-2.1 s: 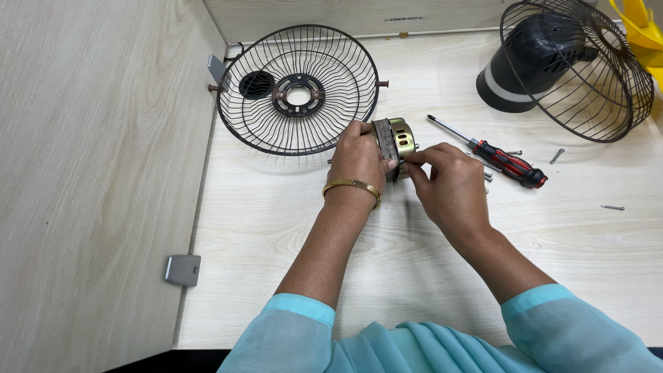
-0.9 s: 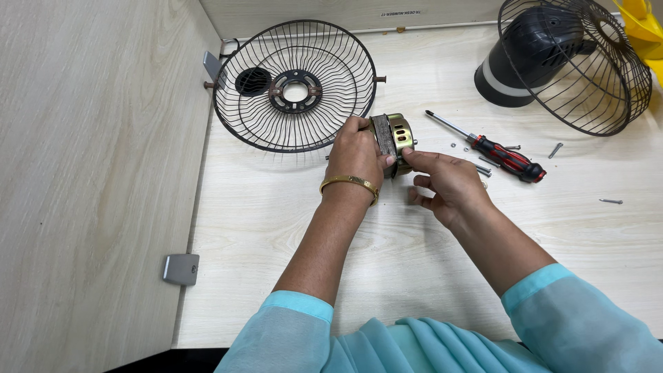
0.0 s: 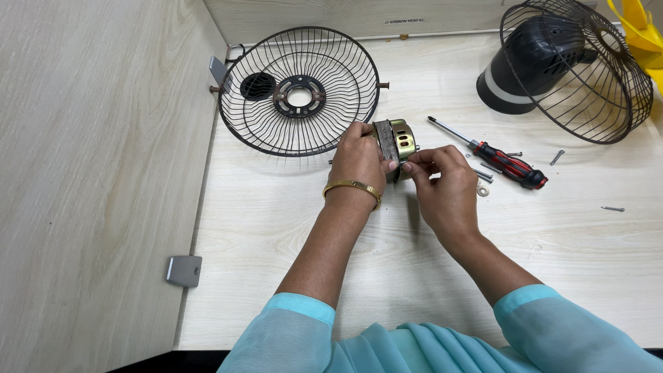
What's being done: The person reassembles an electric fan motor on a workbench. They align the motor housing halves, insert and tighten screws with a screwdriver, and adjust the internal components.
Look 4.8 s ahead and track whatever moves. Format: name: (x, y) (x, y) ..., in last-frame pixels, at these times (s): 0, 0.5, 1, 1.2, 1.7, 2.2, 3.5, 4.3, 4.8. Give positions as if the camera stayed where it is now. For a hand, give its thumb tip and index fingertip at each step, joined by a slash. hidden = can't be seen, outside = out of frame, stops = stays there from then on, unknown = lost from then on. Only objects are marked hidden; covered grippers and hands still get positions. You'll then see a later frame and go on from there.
small steel nut: (405, 163) (405, 162) (404, 163) (404, 163) (446, 172) (448, 167) hidden hidden hidden
small steel nut: (454, 151) (454, 151) (454, 151) (454, 151) (454, 151) (456, 151) (405, 157) (405, 166) (406, 160)
left hand: (398, 169)/(383, 164) (398, 170)/(383, 164) (396, 170)/(381, 165) (395, 169)/(382, 165) (397, 170)/(382, 165) (399, 169)/(382, 161) (395, 166)/(376, 150) stops
right hand: (407, 167)/(412, 164) (406, 167)/(412, 163) (404, 172)/(407, 170) (405, 170)/(409, 165) (443, 176)/(449, 172) (456, 157)/(465, 149) (404, 162)/(409, 164) (404, 176)/(409, 168) (403, 164)/(406, 166)

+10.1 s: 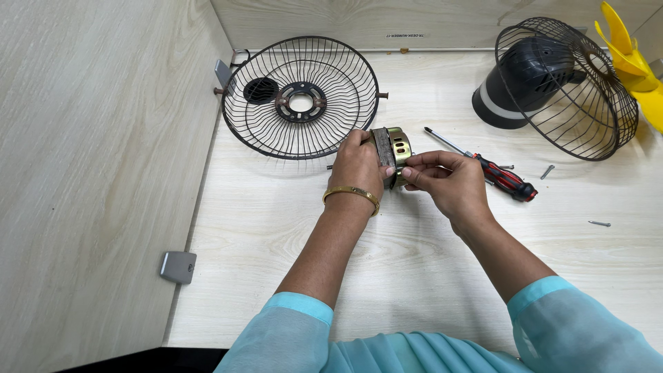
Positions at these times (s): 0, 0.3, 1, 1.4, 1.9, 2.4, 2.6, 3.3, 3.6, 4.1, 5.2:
small steel nut: (404, 168) (371, 229) hidden hidden (422, 174) (407, 161) (405, 162) (405, 162) hidden hidden hidden
left hand: (395, 175)/(373, 148) (397, 172)/(375, 151) (398, 172)/(377, 152) (398, 172)/(377, 152) (396, 169)/(378, 154) (395, 170)/(376, 151) (394, 171)/(374, 147) (396, 173)/(373, 147) (396, 173)/(374, 149) (394, 173)/(374, 149) (441, 166)/(403, 177)
right hand: (406, 174)/(408, 165) (388, 214)/(399, 194) (310, 244)/(318, 190) (374, 239)/(366, 233) (423, 178)/(443, 163) (406, 163)/(424, 155) (406, 170)/(414, 158) (405, 166)/(413, 156) (411, 158)/(409, 150) stops

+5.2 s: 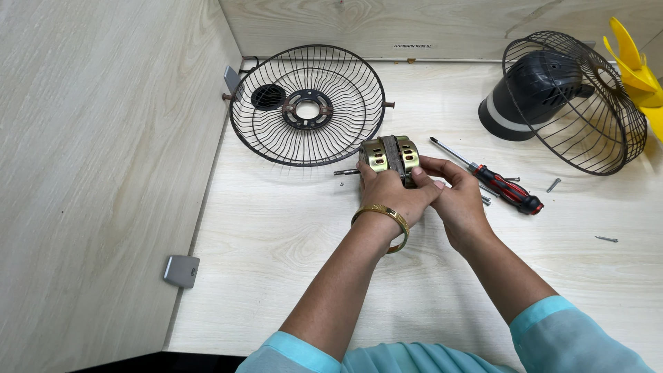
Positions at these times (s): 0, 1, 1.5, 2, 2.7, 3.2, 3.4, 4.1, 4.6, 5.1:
left hand: (449, 180)/(410, 189) (448, 207)/(406, 191) (443, 231)/(393, 182) (444, 233)/(381, 174) stops

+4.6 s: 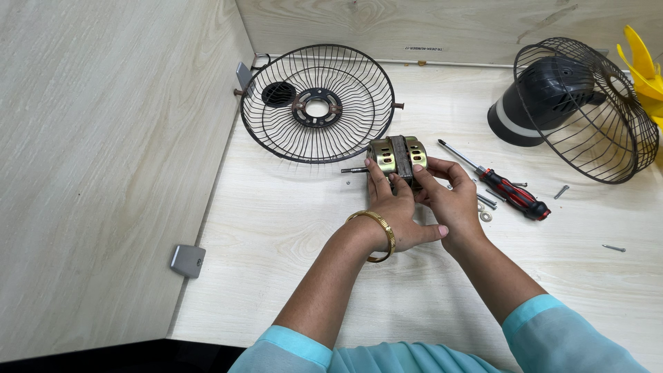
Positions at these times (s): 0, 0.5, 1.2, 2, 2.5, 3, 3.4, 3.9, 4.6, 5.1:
left hand: (449, 231)/(391, 173) (449, 231)/(391, 174) (444, 231)/(390, 173) (446, 231)/(390, 174) (443, 229)/(391, 175) (436, 231)/(391, 177) (432, 236)/(391, 174) (416, 248)/(387, 170) (415, 252)/(389, 170) (379, 189)/(408, 140)
right hand: (418, 170)/(422, 166) (418, 167)/(423, 164) (419, 175)/(422, 165) (420, 169)/(423, 166) (421, 168)/(426, 164) (416, 174)/(426, 166) (416, 175)/(422, 168) (419, 173)/(422, 164) (416, 171)/(424, 166) (443, 195)/(445, 186)

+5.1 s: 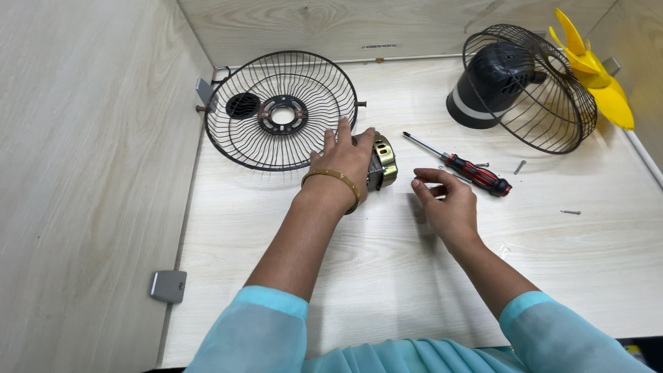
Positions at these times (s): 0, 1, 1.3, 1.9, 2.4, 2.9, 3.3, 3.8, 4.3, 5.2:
brass and grey fan motor: (370, 163) (378, 174) (376, 172) (377, 168) (377, 171) (376, 171) stops
red and black screwdriver: (460, 166) (463, 165) (455, 162) (458, 184) (457, 184) (459, 180) (461, 180) (468, 186) (464, 188) (460, 180)
left hand: (351, 189)/(371, 138) (405, 197)/(357, 155) (402, 189)/(369, 142) (401, 160)/(367, 141) (402, 166)/(370, 144) (403, 168)/(368, 142) (405, 168)/(367, 136) (400, 176)/(358, 125) (392, 190)/(363, 137) (391, 191)/(364, 139)
right hand: (412, 186)/(414, 176) (451, 173)/(461, 165) (451, 175)/(451, 168) (457, 196)/(455, 188) (455, 197)/(454, 193) (458, 190)/(455, 188) (451, 199)/(461, 183) (445, 198)/(461, 196) (443, 195)/(459, 211) (441, 191)/(455, 193)

